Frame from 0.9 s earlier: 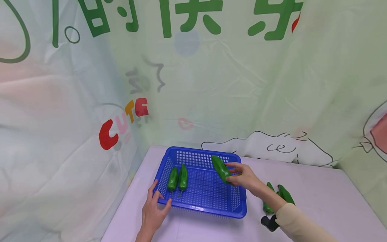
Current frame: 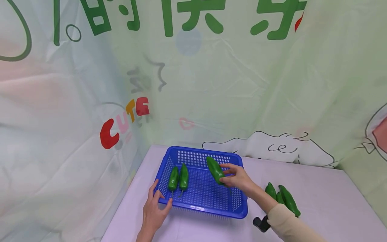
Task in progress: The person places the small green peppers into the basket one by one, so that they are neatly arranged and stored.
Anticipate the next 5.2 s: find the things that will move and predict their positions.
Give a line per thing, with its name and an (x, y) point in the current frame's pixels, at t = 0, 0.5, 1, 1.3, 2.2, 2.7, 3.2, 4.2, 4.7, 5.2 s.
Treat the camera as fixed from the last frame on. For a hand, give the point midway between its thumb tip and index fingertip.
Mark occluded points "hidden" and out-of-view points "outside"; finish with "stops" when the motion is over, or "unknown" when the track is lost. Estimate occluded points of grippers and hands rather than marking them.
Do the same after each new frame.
green pepper: (215, 170) (210, 170) (203, 170) (200, 170) (196, 169) (195, 174) (191, 178) stops
right hand: (228, 172) (222, 171) (215, 170) (211, 170) (206, 169) (205, 173) (202, 176) (220, 164) (250, 162) (272, 165)

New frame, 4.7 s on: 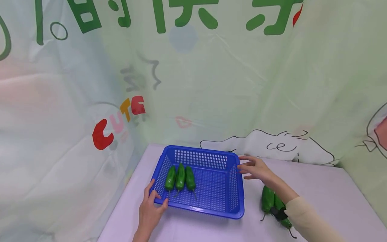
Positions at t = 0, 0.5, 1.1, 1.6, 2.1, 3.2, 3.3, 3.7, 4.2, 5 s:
slender green pepper: (287, 200) (287, 200) (287, 200) (287, 200) (287, 200) (287, 200) (287, 200) (287, 200) (285, 200) (289, 191)
right hand: (247, 162) (270, 165) (287, 173) (299, 180) (297, 186) (303, 188) (303, 190) (298, 195) (295, 197) (300, 187)

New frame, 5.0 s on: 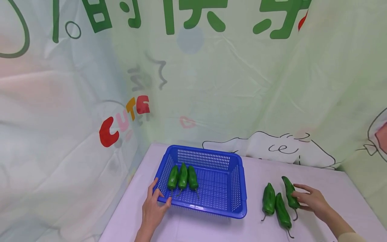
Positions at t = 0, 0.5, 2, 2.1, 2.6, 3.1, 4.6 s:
slender green pepper: (291, 192) (283, 183) (228, 165) (225, 165) (213, 166) (208, 170) (199, 179)
right hand: (302, 188) (296, 180) (240, 161) (237, 161) (224, 163) (218, 167) (208, 174)

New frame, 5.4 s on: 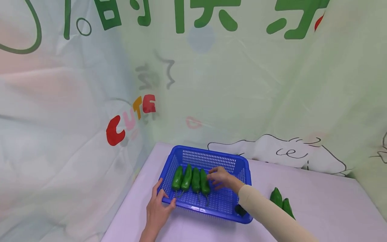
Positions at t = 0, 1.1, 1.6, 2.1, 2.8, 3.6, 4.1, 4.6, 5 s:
green pepper: (288, 208) (288, 208) (288, 208) (288, 208) (304, 223) (305, 225) (300, 223) stops
right hand: (217, 175) (245, 169) (265, 168) (289, 180) (291, 192) (292, 197) (295, 200) (298, 203) (296, 203)

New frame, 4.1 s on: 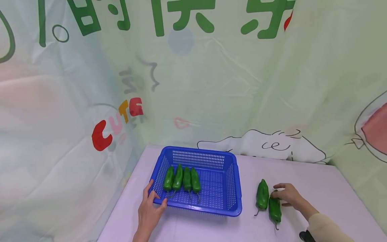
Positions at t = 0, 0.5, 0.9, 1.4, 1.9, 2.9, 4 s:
green pepper: (275, 208) (275, 208) (275, 208) (272, 205) (272, 202) (252, 176) (214, 166)
right hand: (281, 191) (283, 193) (282, 193) (280, 193) (280, 188) (261, 164) (223, 155)

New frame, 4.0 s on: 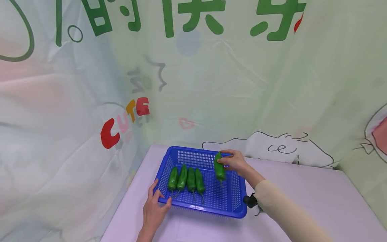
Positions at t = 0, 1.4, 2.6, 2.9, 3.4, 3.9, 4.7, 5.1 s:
green pepper: (220, 167) (209, 184) stops
right hand: (228, 156) (218, 175) (232, 162) (247, 161) (263, 165) (280, 175) (274, 189) (275, 191)

